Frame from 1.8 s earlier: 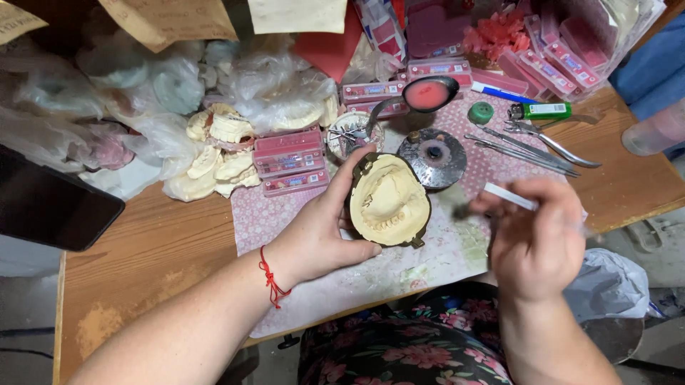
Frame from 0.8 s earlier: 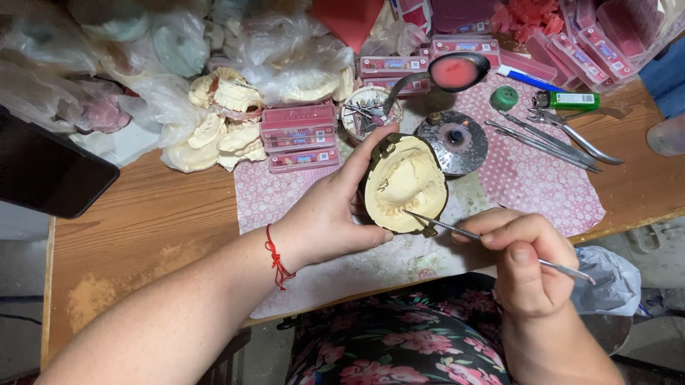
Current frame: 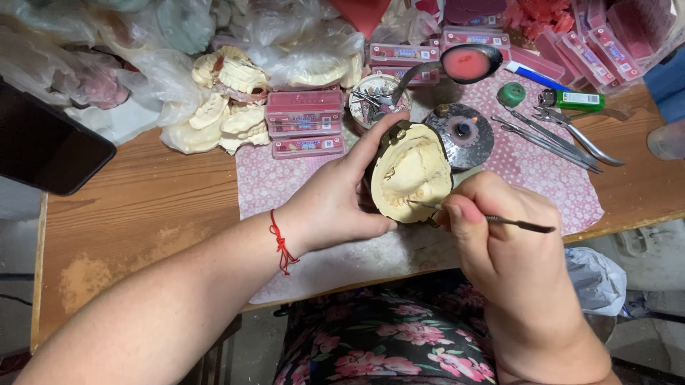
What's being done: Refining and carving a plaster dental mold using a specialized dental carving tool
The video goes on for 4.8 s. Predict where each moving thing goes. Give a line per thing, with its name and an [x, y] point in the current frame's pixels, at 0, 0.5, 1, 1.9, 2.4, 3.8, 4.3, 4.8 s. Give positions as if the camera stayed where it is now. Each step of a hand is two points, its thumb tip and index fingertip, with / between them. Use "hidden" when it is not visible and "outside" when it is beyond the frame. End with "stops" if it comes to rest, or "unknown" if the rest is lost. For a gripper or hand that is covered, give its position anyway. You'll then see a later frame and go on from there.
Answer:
double-ended metal carving tool: [479, 216] [493, 230] [480, 210] [502, 229] [503, 251] [549, 162] [548, 163] [553, 164]
right hand: [457, 202]/[457, 214] [474, 223]/[444, 225] [459, 202]/[438, 200] [498, 226]/[451, 217] [507, 256]/[457, 245] [571, 159]/[536, 146] [569, 159]/[539, 152] [572, 159]/[541, 151]

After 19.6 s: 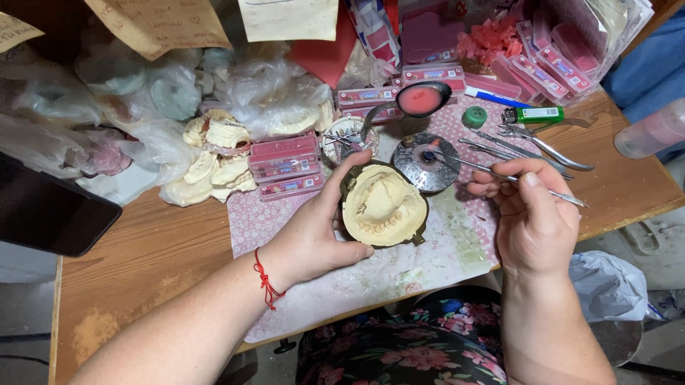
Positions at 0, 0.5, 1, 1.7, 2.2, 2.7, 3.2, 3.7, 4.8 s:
double-ended metal carving tool: [510, 179] [509, 178] [509, 178] [509, 179] [511, 180] [514, 180] [472, 262] [466, 260] [433, 242]
right hand: [525, 177]/[500, 169] [522, 177]/[499, 168] [524, 176]/[500, 169] [525, 176]/[500, 168] [524, 176]/[500, 169] [534, 174]/[504, 169] [496, 266]/[471, 261] [487, 265]/[463, 261] [411, 228]/[412, 238]

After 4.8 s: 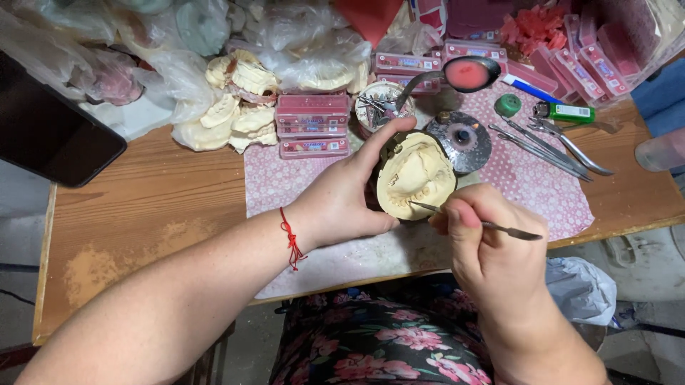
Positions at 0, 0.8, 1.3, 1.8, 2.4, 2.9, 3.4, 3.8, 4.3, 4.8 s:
double-ended metal carving tool: [474, 220] [475, 215] [490, 195] [500, 228] [492, 224] [522, 235] [551, 168] [548, 170] [552, 168] [554, 168]
left hand: [397, 222]/[414, 124] [391, 222]/[412, 122] [391, 222]/[413, 123] [390, 223]/[414, 125] [384, 223]/[416, 131] [383, 224]/[416, 130] [386, 226]/[396, 131] [391, 228]/[403, 128] stops
right hand: [456, 203]/[447, 215] [460, 208]/[445, 203] [473, 185]/[453, 216] [499, 228]/[456, 217] [495, 226]/[457, 213] [533, 235]/[497, 233] [563, 163]/[533, 156] [558, 164]/[531, 156] [563, 165]/[536, 154] [572, 164]/[534, 156]

